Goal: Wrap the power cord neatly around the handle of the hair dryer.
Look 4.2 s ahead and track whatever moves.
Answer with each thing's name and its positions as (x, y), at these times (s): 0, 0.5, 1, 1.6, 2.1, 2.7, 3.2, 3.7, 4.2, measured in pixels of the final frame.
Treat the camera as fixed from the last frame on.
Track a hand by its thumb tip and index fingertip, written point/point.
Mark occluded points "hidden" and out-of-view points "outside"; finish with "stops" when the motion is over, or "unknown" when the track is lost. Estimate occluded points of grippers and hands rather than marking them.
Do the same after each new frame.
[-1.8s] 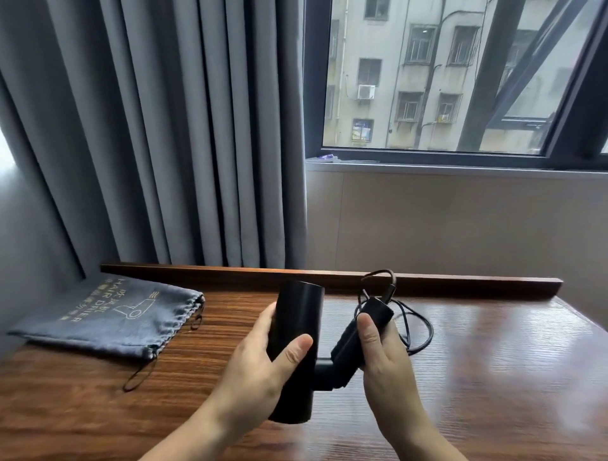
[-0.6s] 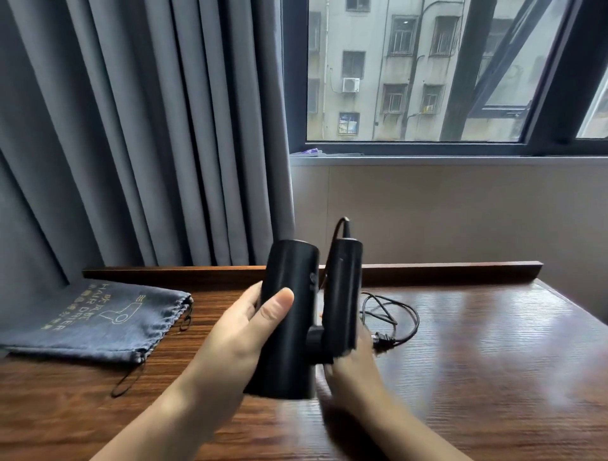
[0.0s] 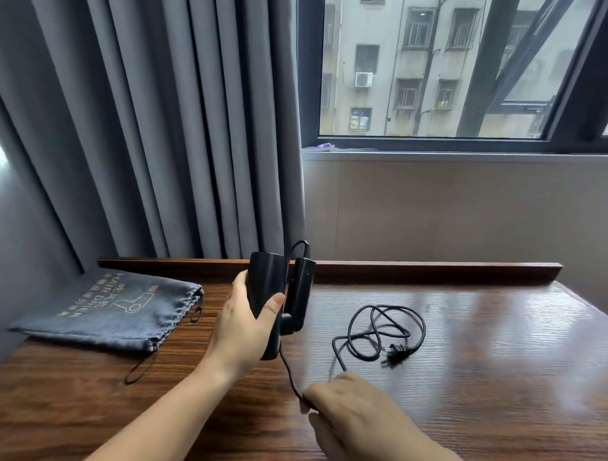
black folding hair dryer with cord: (276, 301) (305, 350) (300, 333) (250, 281) (275, 313) (283, 357) (291, 285) (243, 279) (271, 325)
left hand: (280, 293)/(261, 270) (307, 343)/(309, 302) (289, 312)/(306, 294) (239, 253)/(244, 265) (276, 318)/(253, 280) (282, 347)/(289, 307) (281, 267)/(287, 264) (246, 278)/(213, 254) (271, 332)/(261, 280)
right hand: (313, 417)/(313, 418) (345, 317)/(367, 308) (347, 313)/(352, 323) (304, 380)/(313, 382) (316, 352)/(334, 357) (336, 301)/(337, 301) (331, 355)/(312, 339) (304, 401)/(301, 391) (314, 320)/(322, 321)

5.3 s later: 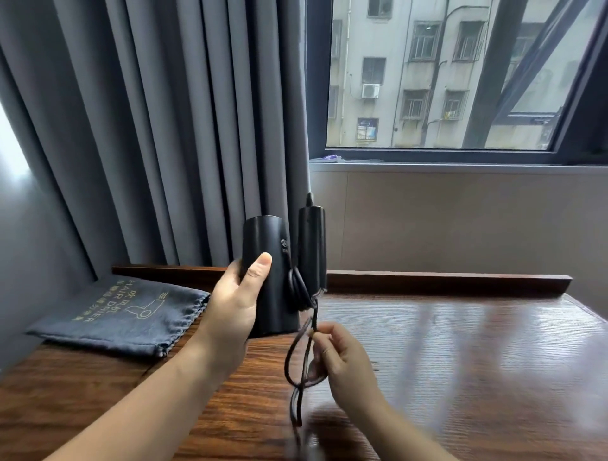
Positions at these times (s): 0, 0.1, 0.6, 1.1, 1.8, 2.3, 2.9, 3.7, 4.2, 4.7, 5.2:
black folding hair dryer with cord: (281, 273) (278, 271) (264, 278) (300, 264) (300, 318) (302, 361) (282, 278) (281, 293) (304, 346) (306, 306) (273, 287)
left hand: (270, 256)/(276, 254) (268, 252)/(268, 249) (270, 271)/(249, 252) (307, 289)/(275, 236) (304, 328)/(295, 271) (302, 346)/(318, 310) (270, 259)/(277, 257) (284, 305)/(259, 260) (303, 352)/(310, 297) (295, 289)/(306, 277) (271, 274)/(261, 263)
right hand: (316, 336)/(309, 340) (308, 351)/(300, 353) (325, 348)/(322, 358) (335, 342)/(332, 340) (339, 320)/(354, 320) (348, 307)/(351, 309) (325, 366)/(332, 365) (326, 371)/(336, 379) (369, 287)/(380, 287) (345, 308)/(348, 330) (286, 376)/(291, 378)

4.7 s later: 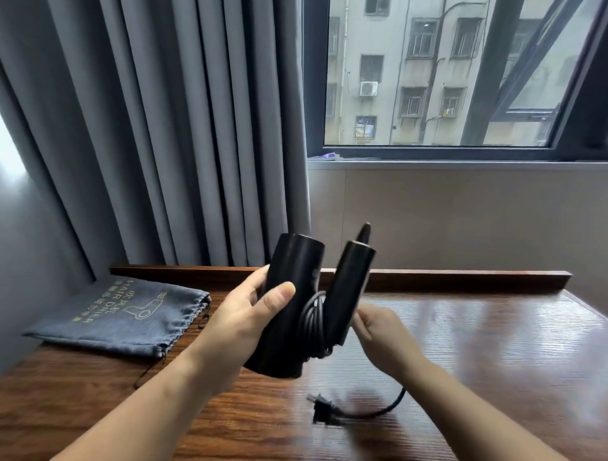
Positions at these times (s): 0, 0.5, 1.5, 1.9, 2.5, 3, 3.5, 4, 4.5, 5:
black folding hair dryer with cord: (304, 304) (271, 286) (297, 348) (313, 366) (288, 296) (294, 311) (304, 347) (311, 356) (306, 345) (301, 344)
left hand: (293, 288)/(304, 276) (269, 273)/(259, 262) (294, 363)/(292, 301) (311, 357)/(321, 312) (283, 279)/(281, 274) (298, 314)/(278, 275) (310, 349)/(299, 300) (313, 348)/(304, 313) (306, 334)/(298, 322) (296, 326)/(291, 334)
right hand: (344, 306)/(347, 328) (285, 375)/(290, 377) (362, 309)/(367, 307) (369, 302)/(364, 293) (308, 378)/(308, 372) (319, 388)/(293, 374) (331, 340)/(335, 322) (330, 328)/(336, 332) (307, 361)/(317, 321) (281, 400)/(302, 325)

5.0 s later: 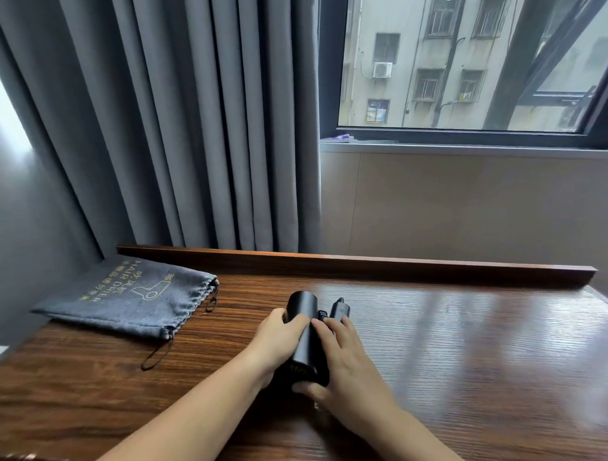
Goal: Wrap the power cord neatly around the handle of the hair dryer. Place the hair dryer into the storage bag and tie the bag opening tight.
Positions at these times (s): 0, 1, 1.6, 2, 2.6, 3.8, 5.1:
black folding hair dryer with cord: (312, 333) (327, 313) stops
gray drawstring storage bag: (132, 296) (158, 296) (193, 330) (183, 324) (202, 336) (182, 332) (197, 343)
left hand: (307, 314)/(301, 322) (207, 330)/(209, 312) (187, 393)/(205, 371) (155, 380)/(183, 330) (193, 330)/(172, 324) (200, 382)/(208, 365) (234, 373)/(219, 366)
right hand: (290, 389)/(312, 313) (318, 339)/(329, 292) (258, 376)/(251, 348) (262, 336)/(242, 312) (263, 321)/(254, 320) (255, 363)/(250, 356) (255, 341)/(269, 348)

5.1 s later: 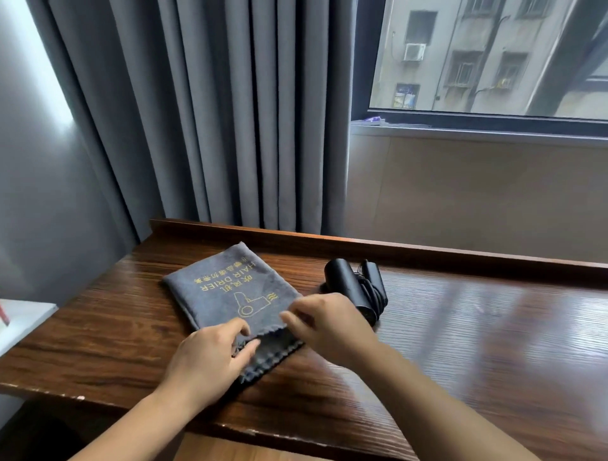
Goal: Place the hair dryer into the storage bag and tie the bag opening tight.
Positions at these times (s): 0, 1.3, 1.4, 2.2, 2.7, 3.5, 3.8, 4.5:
black folding hair dryer with cord: (355, 290) (355, 290) (356, 291) (331, 355) (295, 348) (288, 361) (290, 363) hidden
gray drawstring storage bag: (239, 304) (241, 305) (240, 304) (236, 293) (228, 300) (242, 313) (266, 305) (306, 295)
left hand: (262, 342)/(248, 335) (271, 360)/(258, 352) (267, 346)/(255, 350) (256, 294)/(254, 303) (282, 295)/(280, 300) (300, 395)/(283, 315) (292, 385)/(297, 326) (262, 342)/(261, 307)
right hand: (283, 313)/(296, 321) (335, 323)/(370, 276) (339, 321)/(368, 278) (383, 383)/(345, 327) (286, 396)/(297, 316) (334, 336)/(328, 301) (333, 337)/(324, 337) (357, 341)/(349, 333)

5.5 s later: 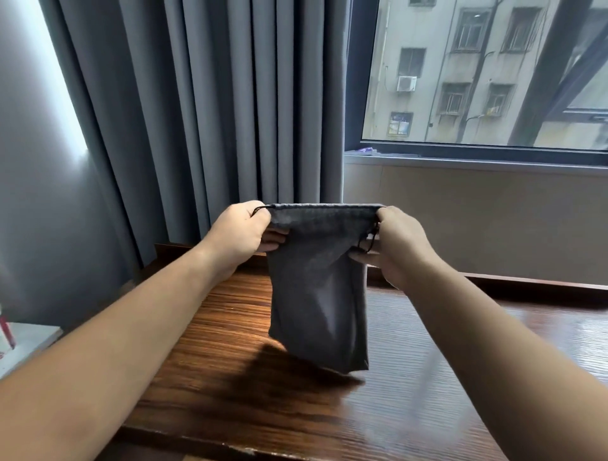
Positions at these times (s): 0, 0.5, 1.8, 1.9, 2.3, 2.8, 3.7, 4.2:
gray drawstring storage bag: (319, 283) (333, 262) (325, 312) (324, 317) (328, 318) (330, 319) (330, 315) (329, 312)
left hand: (266, 210)/(283, 225) (282, 267)/(298, 272) (281, 346)/(287, 345) (286, 352)/(280, 360) (249, 352)/(241, 371) (299, 363)/(296, 347) (295, 368)/(289, 348) (309, 347)/(308, 356)
right hand: (373, 221)/(361, 215) (377, 257)/(369, 253) (364, 342)/(367, 347) (362, 351)/(367, 347) (393, 380)/(398, 390) (366, 389)/(369, 342) (375, 392)/(377, 361) (357, 360)/(363, 378)

